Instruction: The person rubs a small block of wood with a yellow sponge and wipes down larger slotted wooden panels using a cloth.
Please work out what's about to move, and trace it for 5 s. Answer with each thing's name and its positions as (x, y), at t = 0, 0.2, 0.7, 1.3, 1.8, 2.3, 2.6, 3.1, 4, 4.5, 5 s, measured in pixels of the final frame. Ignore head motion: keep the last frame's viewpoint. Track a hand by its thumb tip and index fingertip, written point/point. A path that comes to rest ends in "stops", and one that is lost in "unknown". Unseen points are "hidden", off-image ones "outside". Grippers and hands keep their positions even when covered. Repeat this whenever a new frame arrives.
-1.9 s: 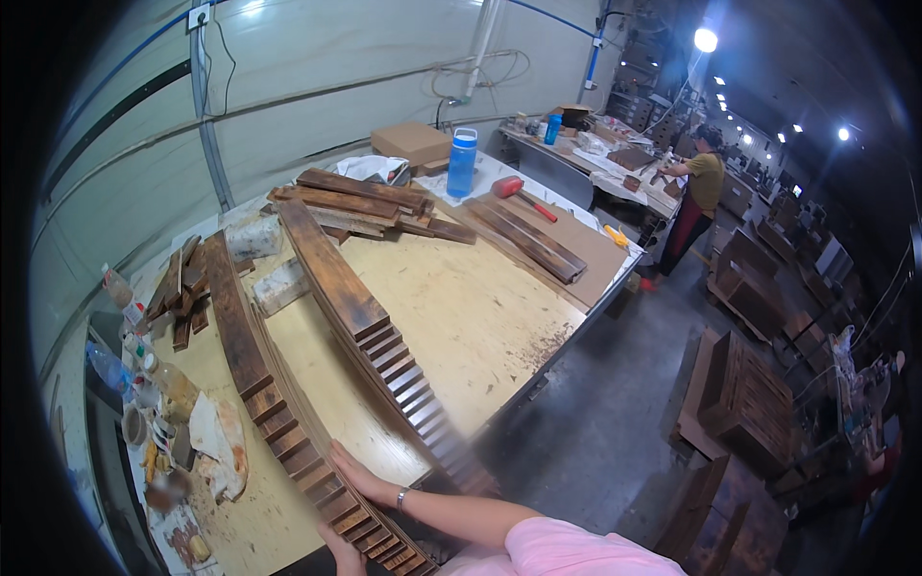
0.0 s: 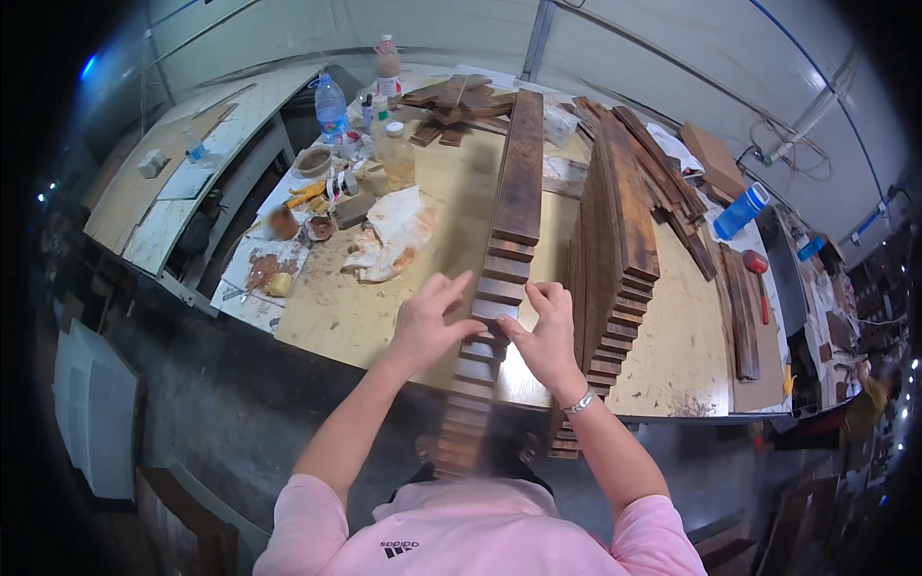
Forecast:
left hand: (475, 322)/(469, 277) (482, 323)/(478, 283) (480, 302)/(472, 267) (487, 308)/(479, 267) (482, 305)/(476, 282) (475, 342)/(470, 308) (473, 336)/(468, 314) (459, 367)/(454, 333) (451, 390)/(445, 358) (447, 390)/(446, 374) (402, 378)/(415, 376)
right hand: (503, 320)/(528, 282) (500, 322)/(523, 288) (510, 303)/(537, 277) (506, 311)/(528, 286) (512, 316)/(526, 298) (500, 347)/(519, 320) (502, 344)/(516, 324) (484, 383)/(512, 350) (485, 409)/(508, 377) (482, 410)/(495, 384) (564, 333)/(565, 314)

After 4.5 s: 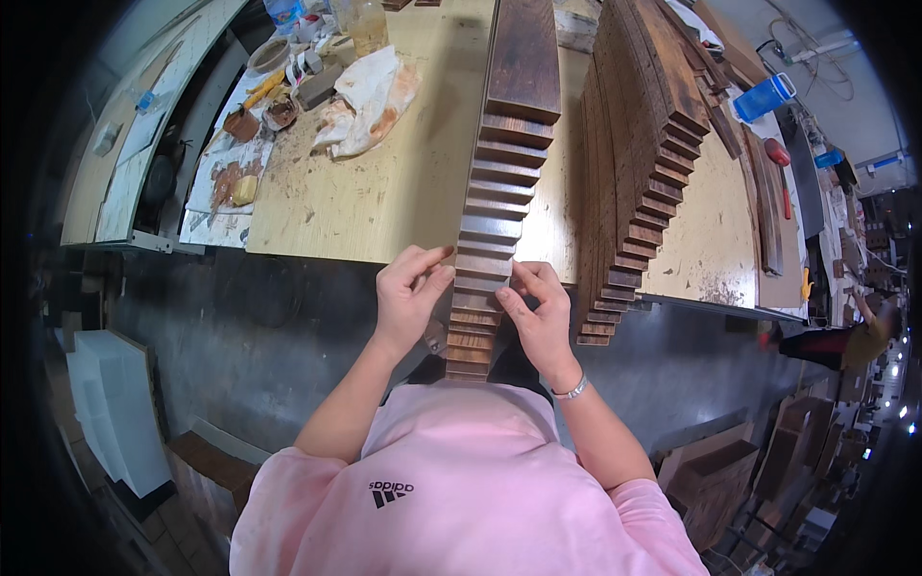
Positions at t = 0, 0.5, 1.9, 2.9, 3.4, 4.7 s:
small piece of sandpaper: hidden hidden (458, 142) hidden hidden (507, 163)
left hand: (451, 271)/(449, 251) (395, 264)/(412, 259) (459, 154)/(454, 153) (490, 130)/(488, 131) (486, 129)/(487, 131) (495, 166)/(492, 168)
right hand: (497, 293)/(510, 258) (604, 186)/(605, 160) (435, 71)/(465, 75) (439, 66)/(460, 73) stops

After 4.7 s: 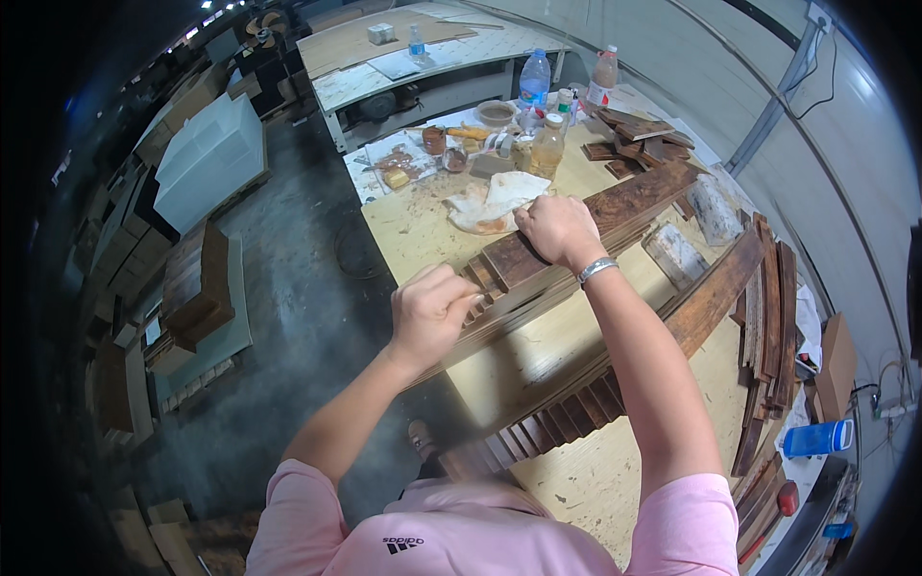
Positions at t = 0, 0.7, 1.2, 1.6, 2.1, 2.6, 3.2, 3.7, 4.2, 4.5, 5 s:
small piece of sandpaper: (480, 295) (467, 266) (463, 258) (479, 287) (468, 288) (457, 289) (433, 278) (418, 271) (421, 295) hidden hidden
left hand: (472, 291)/(467, 289) (460, 269)/(456, 268) (458, 263)/(453, 262) (468, 279)/(462, 277) (464, 299)/(459, 297) (450, 291)/(448, 286) (450, 276)/(445, 276) (415, 276)/(415, 279) (415, 298)/(416, 303) (456, 303)/(450, 302) (443, 282)/(433, 286)

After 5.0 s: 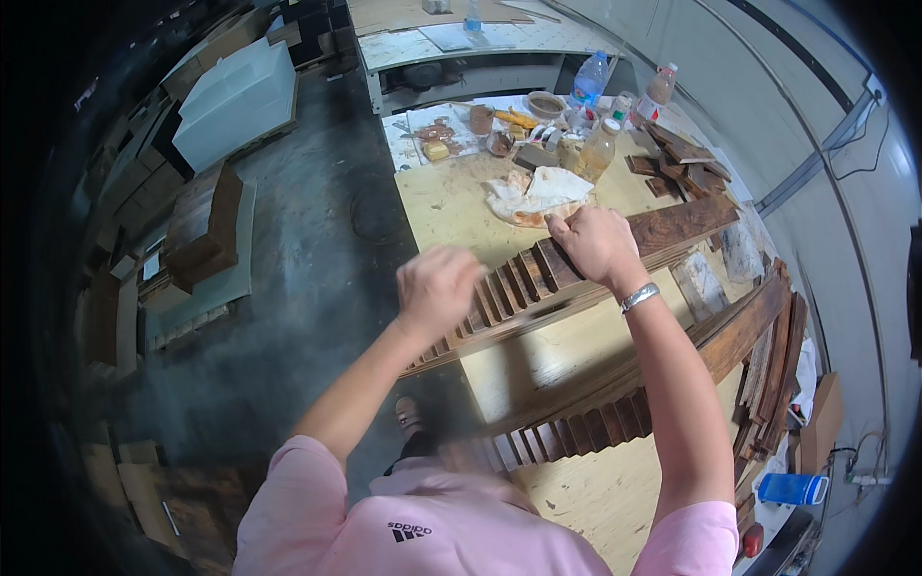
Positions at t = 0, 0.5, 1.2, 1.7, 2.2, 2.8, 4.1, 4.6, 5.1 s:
small piece of sandpaper: hidden hidden hidden hidden hidden (470, 289) (425, 306) (454, 318) (453, 319)
left hand: (482, 271)/(471, 273) (489, 272)/(482, 274) (489, 316)/(482, 320) (474, 286)/(470, 291) (463, 289)/(457, 293) (467, 286)/(459, 290) (438, 316)/(428, 309) (451, 331)/(474, 300) (456, 328)/(468, 303)
right hand: (550, 218)/(576, 242) (551, 219)/(576, 244) (551, 218)/(579, 244) (550, 218)/(577, 243) (552, 214)/(577, 239) (556, 212)/(589, 240) (603, 212)/(609, 230) (459, 348)/(476, 365) (471, 353)/(477, 378)

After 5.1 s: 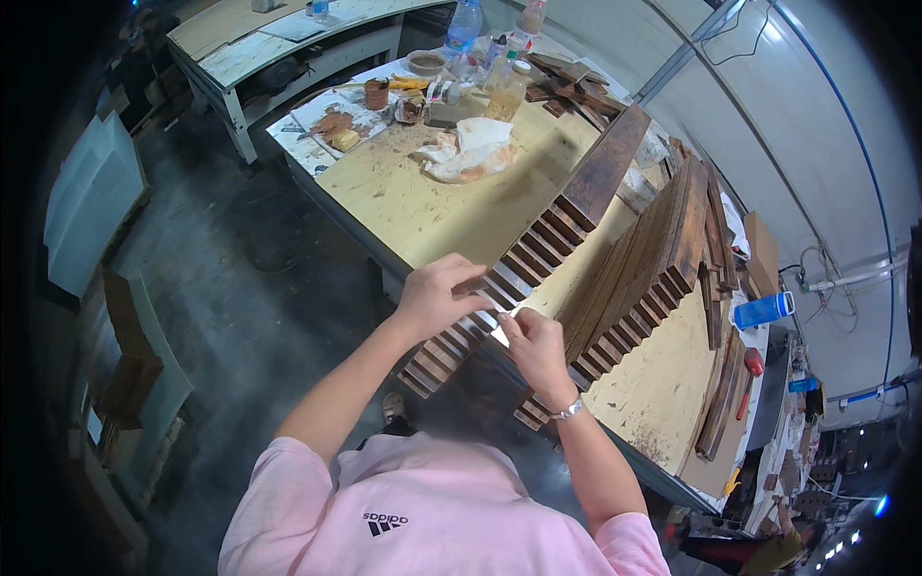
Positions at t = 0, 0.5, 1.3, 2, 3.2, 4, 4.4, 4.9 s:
small piece of sandpaper: (477, 292) (451, 284) (475, 273) (487, 265) (468, 277) hidden hidden (459, 302)
left hand: (484, 299)/(484, 270) (450, 288)/(451, 286) (472, 273)/(466, 284) (484, 266)/(473, 273) (466, 279)/(462, 290) (476, 312)/(474, 318) (470, 308)/(466, 317) (457, 306)/(453, 314)
right hand: (503, 315)/(517, 334) (578, 141)/(582, 144) (523, 161)/(546, 176) (525, 159)/(552, 177) unknown

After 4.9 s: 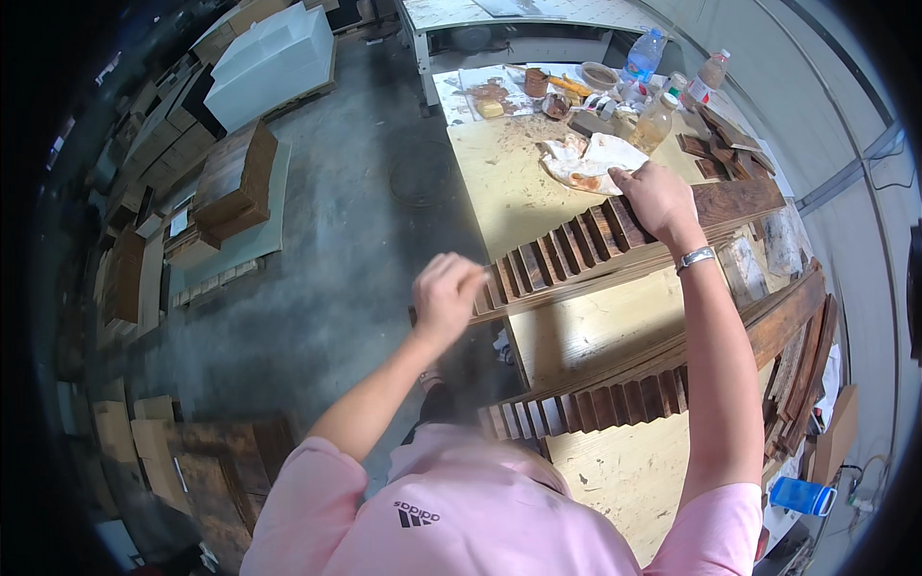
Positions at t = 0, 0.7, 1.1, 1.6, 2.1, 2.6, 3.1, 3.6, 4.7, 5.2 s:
small piece of sandpaper: (487, 272) (472, 277) (464, 280) (476, 303) (488, 327) (477, 311) (467, 296) (460, 289) hidden hidden
left hand: (483, 275)/(475, 279) (494, 310)/(482, 314) (457, 280)/(451, 280) (470, 290)/(458, 294) (484, 326)/(476, 327) (461, 296)/(454, 302) (464, 300)/(454, 301) (473, 295)/(459, 294) (452, 282)/(442, 287) (458, 302)/(451, 302)
right hand: (612, 173)/(636, 196) (613, 172)/(638, 194) (493, 218)/(526, 229) (497, 256)/(514, 264) (495, 253)/(520, 263) (509, 255)/(517, 264) (498, 254)/(520, 264) (498, 252)/(525, 263) (510, 255)/(518, 265) (496, 258)/(518, 269)

